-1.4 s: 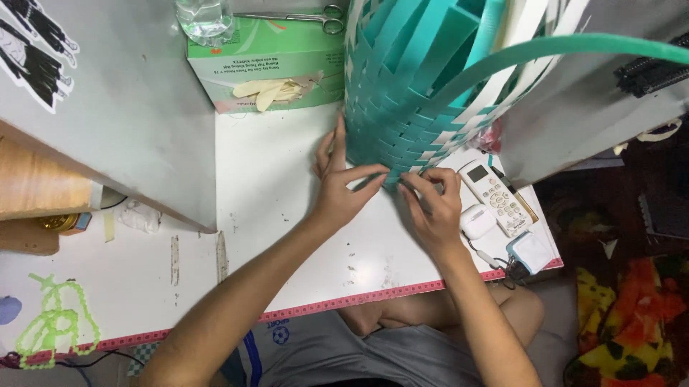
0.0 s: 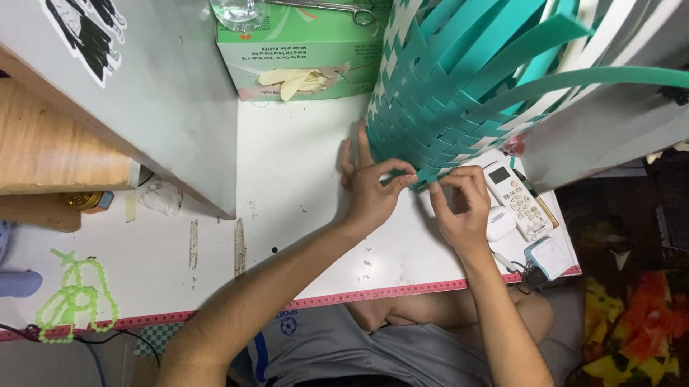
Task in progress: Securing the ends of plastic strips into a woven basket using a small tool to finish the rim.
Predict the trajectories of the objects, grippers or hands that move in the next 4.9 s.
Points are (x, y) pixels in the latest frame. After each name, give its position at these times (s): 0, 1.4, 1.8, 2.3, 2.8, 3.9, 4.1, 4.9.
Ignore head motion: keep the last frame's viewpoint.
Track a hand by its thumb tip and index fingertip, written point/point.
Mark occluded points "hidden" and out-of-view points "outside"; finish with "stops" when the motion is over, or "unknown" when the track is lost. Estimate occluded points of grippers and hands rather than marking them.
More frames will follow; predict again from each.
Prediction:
left hand: (415, 173)/(414, 173) (401, 177)/(403, 169) (403, 175)/(402, 166) (409, 172)/(409, 166) (412, 173)/(411, 166) (410, 169)/(408, 175) (411, 169)/(407, 173) (406, 157)/(397, 154)
right hand: (432, 181)/(437, 183) (421, 176)/(423, 169) (418, 176)/(418, 172) (439, 176)/(430, 181) (437, 174)/(429, 179) (470, 172)/(465, 183) (449, 175)/(480, 160) (419, 168)/(500, 124)

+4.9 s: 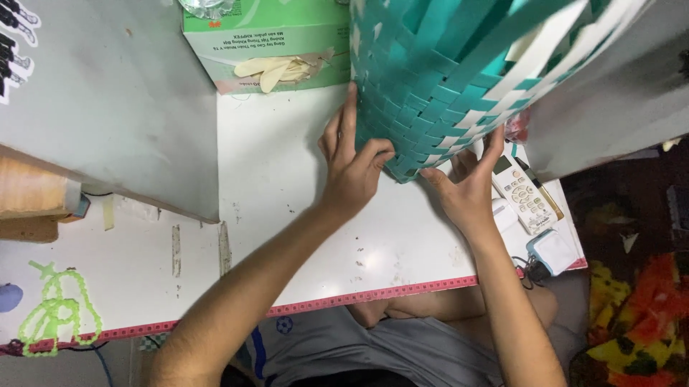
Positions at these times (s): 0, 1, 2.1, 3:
left hand: (394, 151)/(385, 149) (395, 160)/(340, 70) (386, 148)/(351, 74) (394, 160)/(332, 79)
right hand: (409, 162)/(497, 111) (417, 160)/(489, 107) (414, 158)/(487, 111) (415, 165)/(470, 117)

